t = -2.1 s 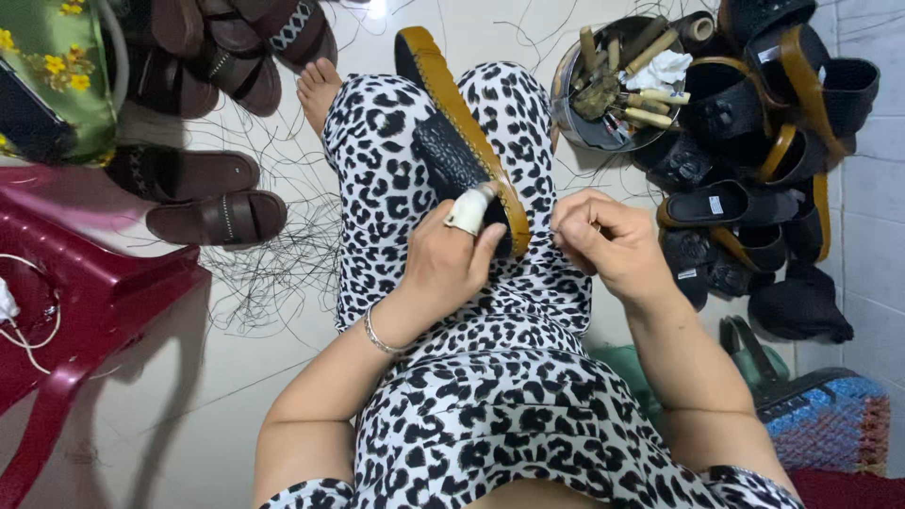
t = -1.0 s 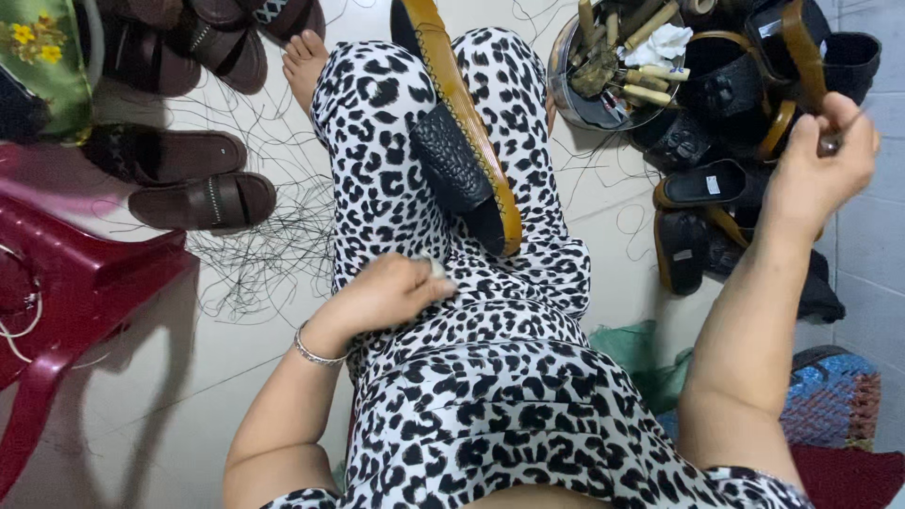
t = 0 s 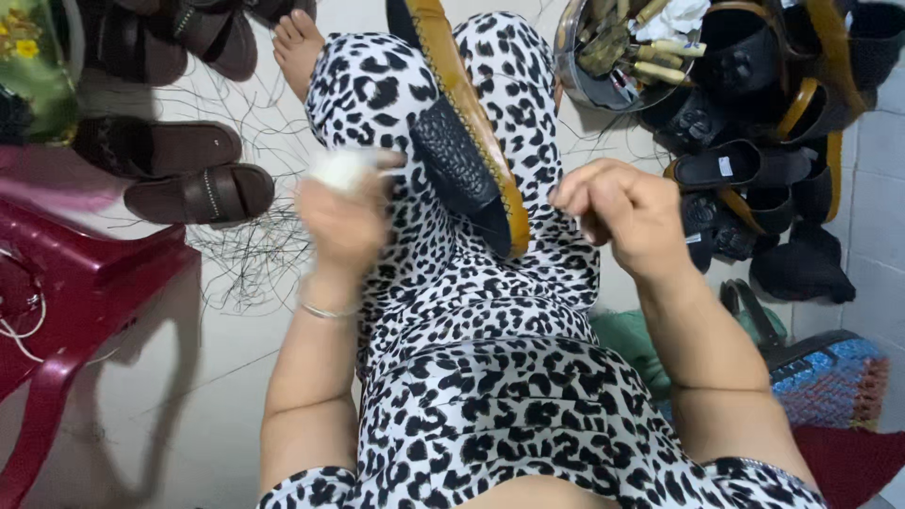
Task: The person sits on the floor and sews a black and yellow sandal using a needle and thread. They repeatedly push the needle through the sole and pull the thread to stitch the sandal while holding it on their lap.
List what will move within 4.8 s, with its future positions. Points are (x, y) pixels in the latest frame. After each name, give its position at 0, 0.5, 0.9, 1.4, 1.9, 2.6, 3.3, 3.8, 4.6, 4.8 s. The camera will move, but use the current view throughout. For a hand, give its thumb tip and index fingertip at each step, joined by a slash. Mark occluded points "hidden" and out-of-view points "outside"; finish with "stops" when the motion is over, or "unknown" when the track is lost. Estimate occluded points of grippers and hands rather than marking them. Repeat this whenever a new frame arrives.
wooden-handled stitching awl: (583, 219) (564, 239) (558, 232) (529, 223) (530, 227) (570, 230) (809, 98) (552, 242) (598, 191) (565, 227)
black sewing thread: (402, 181) hidden hidden hidden hidden (543, 226) (437, 209) (334, 192) hidden hidden
left hand: (357, 179)/(400, 190) (260, 184)/(241, 212) (515, 258)/(472, 170) (516, 247)/(479, 177) (489, 243)/(493, 230) (495, 231)/(490, 185) (447, 253)/(445, 250) (222, 176)/(271, 141) (275, 211)/(293, 225) (258, 185)/(243, 188)
right hand: (587, 180)/(569, 221) (577, 257)/(540, 214) (584, 252)/(535, 220) (520, 239)/(527, 216) (529, 235)/(520, 211) (568, 214)/(565, 244) (771, 76)/(763, 74) (546, 245)/(532, 242) (585, 202)/(579, 141) (577, 233)/(547, 213)

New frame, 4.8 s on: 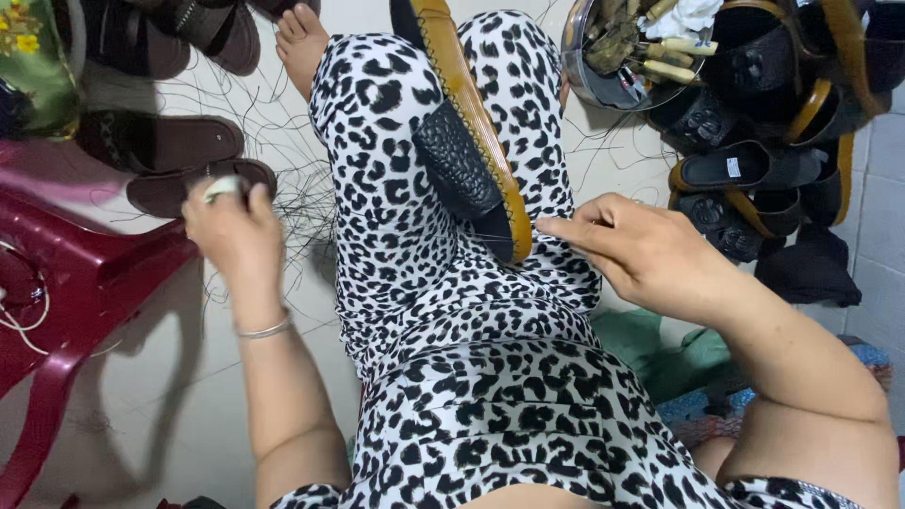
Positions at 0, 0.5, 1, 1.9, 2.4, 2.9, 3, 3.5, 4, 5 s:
wooden-handled stitching awl: (568, 240) (568, 232) (521, 230) (540, 234) (549, 230) (573, 244) (584, 258) (568, 241) (553, 226) (623, 198)
black sewing thread: hidden hidden hidden hidden (521, 225) (551, 234) (605, 233) (523, 215) (403, 188) (635, 159)
left hand: (261, 188)/(247, 191) (526, 248)/(500, 175) (521, 249)/(491, 184) (500, 270)/(494, 260) (517, 251)/(510, 243) (510, 235)/(509, 213) (496, 231)/(501, 214) (476, 251)/(488, 228) (343, 217)/(398, 188) (250, 210)/(257, 231)
right hand: (581, 246)/(551, 226) (584, 247)/(542, 222) (518, 235)/(523, 224) (539, 235)/(537, 229) (562, 243)/(540, 226) (577, 224)/(572, 255) (577, 236)/(580, 277) (567, 206)/(551, 210) (545, 234)/(533, 203) (606, 204)/(591, 139)

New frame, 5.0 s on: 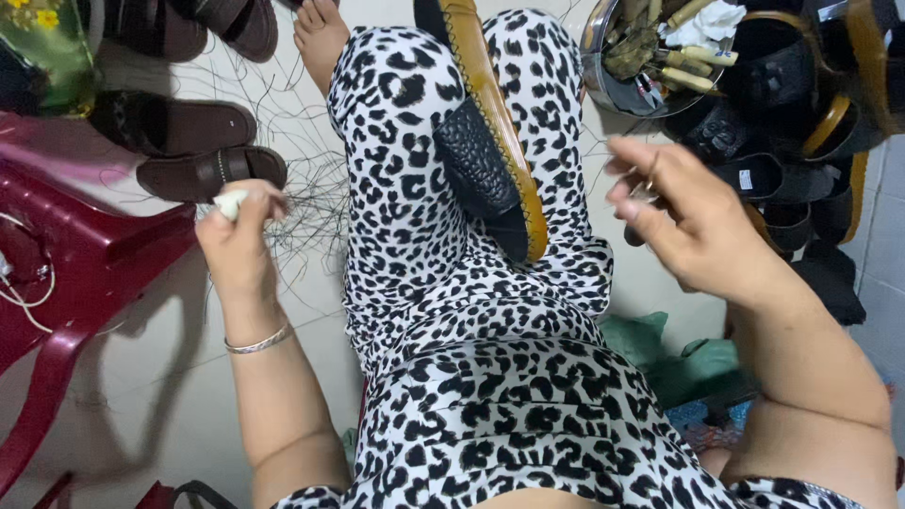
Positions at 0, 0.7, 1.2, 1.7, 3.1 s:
wooden-handled stitching awl: (639, 205) (571, 227) (552, 220) (601, 224) (588, 230)
left hand: (261, 201)/(268, 222) (540, 262)/(498, 176) (539, 256)/(502, 175) (518, 275)/(531, 255) (496, 244)/(496, 226)
right hand: (620, 210)/(608, 144) (608, 238)/(548, 208) (555, 222)/(544, 195) (678, 318)/(659, 330) (594, 227)/(555, 218)

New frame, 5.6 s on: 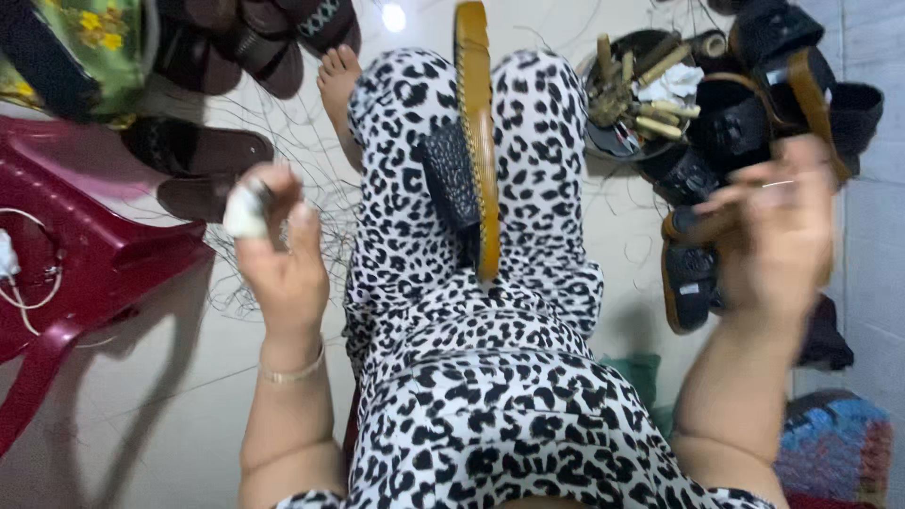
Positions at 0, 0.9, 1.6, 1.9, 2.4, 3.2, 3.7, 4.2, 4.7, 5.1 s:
black and yellow sandal: (467, 153) (446, 161) (451, 159) (454, 160) (454, 160) (451, 165) (446, 156) (456, 150) stops
wooden-handled stitching awl: (724, 215) (486, 272) (472, 250) (506, 257) (492, 259) (496, 260) (501, 264) (568, 252) (629, 264) (600, 261)
black sewing thread: hidden hidden hidden hidden (448, 252) hidden hidden hidden (590, 258) (566, 257)
left hand: (330, 206)/(323, 183) (479, 283)/(435, 301) (488, 283)/(450, 295) (403, 274)/(402, 296) (436, 263)/(445, 250) (455, 272)/(456, 253) (489, 279)/(428, 188) (482, 257)/(451, 179) (495, 258)/(462, 176) (489, 256)/(459, 177)
right hand: (763, 190)/(801, 144) (493, 277)/(466, 262) (471, 264)/(468, 254) (491, 266)/(487, 237) (486, 267)/(477, 244) (487, 266)/(473, 239) (515, 275)/(483, 243) (556, 264)/(549, 215) (656, 262)/(642, 280) unknown

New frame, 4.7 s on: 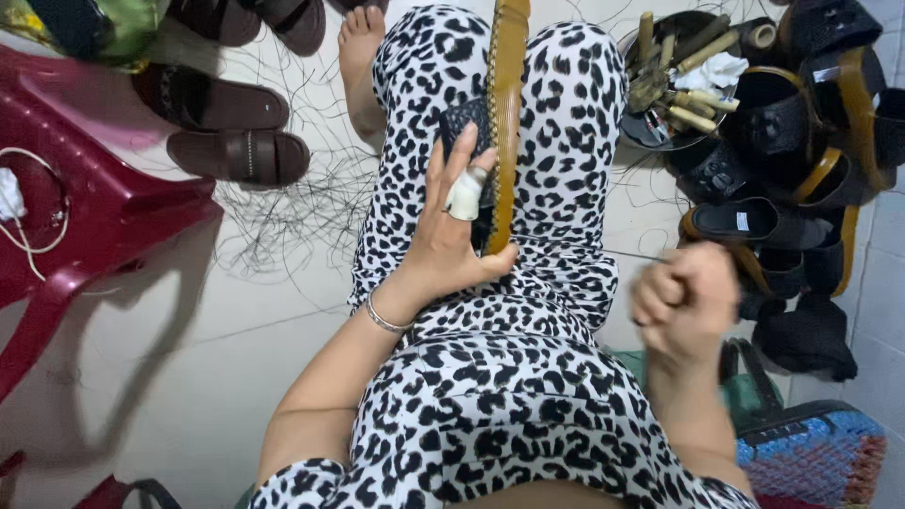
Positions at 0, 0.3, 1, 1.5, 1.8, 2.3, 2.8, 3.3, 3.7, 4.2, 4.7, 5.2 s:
black and yellow sandal: (493, 130) (490, 134) (499, 122) (504, 118) (505, 123) (541, 148) (547, 128) (536, 148) (519, 158) (524, 112) (531, 142) (526, 153)
wooden-handled stitching awl: (659, 262) (630, 257) (566, 246) (594, 310) (759, 260) (619, 156) (604, 154) (589, 153) (594, 150) (601, 147) (594, 144) (573, 141)
black sewing thread: (619, 253) (595, 250) (541, 242) hidden hidden hidden hidden hidden hidden hidden hidden hidden
left hand: (520, 246)/(497, 155) (514, 243)/(493, 156) (532, 240)/(504, 158) (544, 250)/(515, 155) (516, 185)/(477, 109) (528, 255)/(532, 248) (556, 220)/(555, 196) (110, 154)/(133, 142) (237, 162)/(232, 167) (519, 150)/(496, 3) (540, 177)/(548, 43) (540, 174)/(544, 40)

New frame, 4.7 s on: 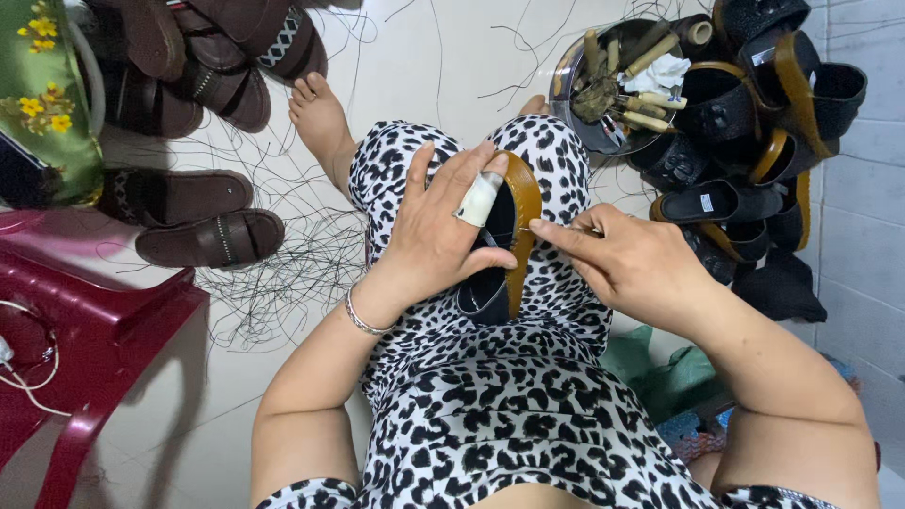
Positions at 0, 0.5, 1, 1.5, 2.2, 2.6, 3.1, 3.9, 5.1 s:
black and yellow sandal: (505, 236) (501, 239) (508, 239) (508, 239) (508, 239) (522, 242) stops
wooden-handled stitching awl: (563, 235) (544, 239) (562, 229) (578, 234) (572, 234) (572, 239) (569, 247) (607, 278) (573, 257)
black sewing thread: hidden hidden hidden hidden hidden hidden (520, 241) (631, 230) (411, 201)
black smartphone: (17, 170) (17, 170) (17, 170) outside outside stops
left hand: (519, 269)/(505, 159) (518, 268)/(502, 160) (305, 152)/(282, 132) outside (238, 139)/(267, 126) (494, 258)/(482, 276) (528, 254)/(528, 247) (533, 237)/(508, 237) (358, 182)/(417, 170)
right hand: (571, 249)/(539, 226) (546, 247)/(529, 229) (546, 236)/(543, 221) (555, 241)/(561, 231) (550, 240)/(560, 234) (557, 243)/(567, 228) (554, 252)/(555, 216) (614, 232)/(603, 272) (562, 266)/(552, 237)

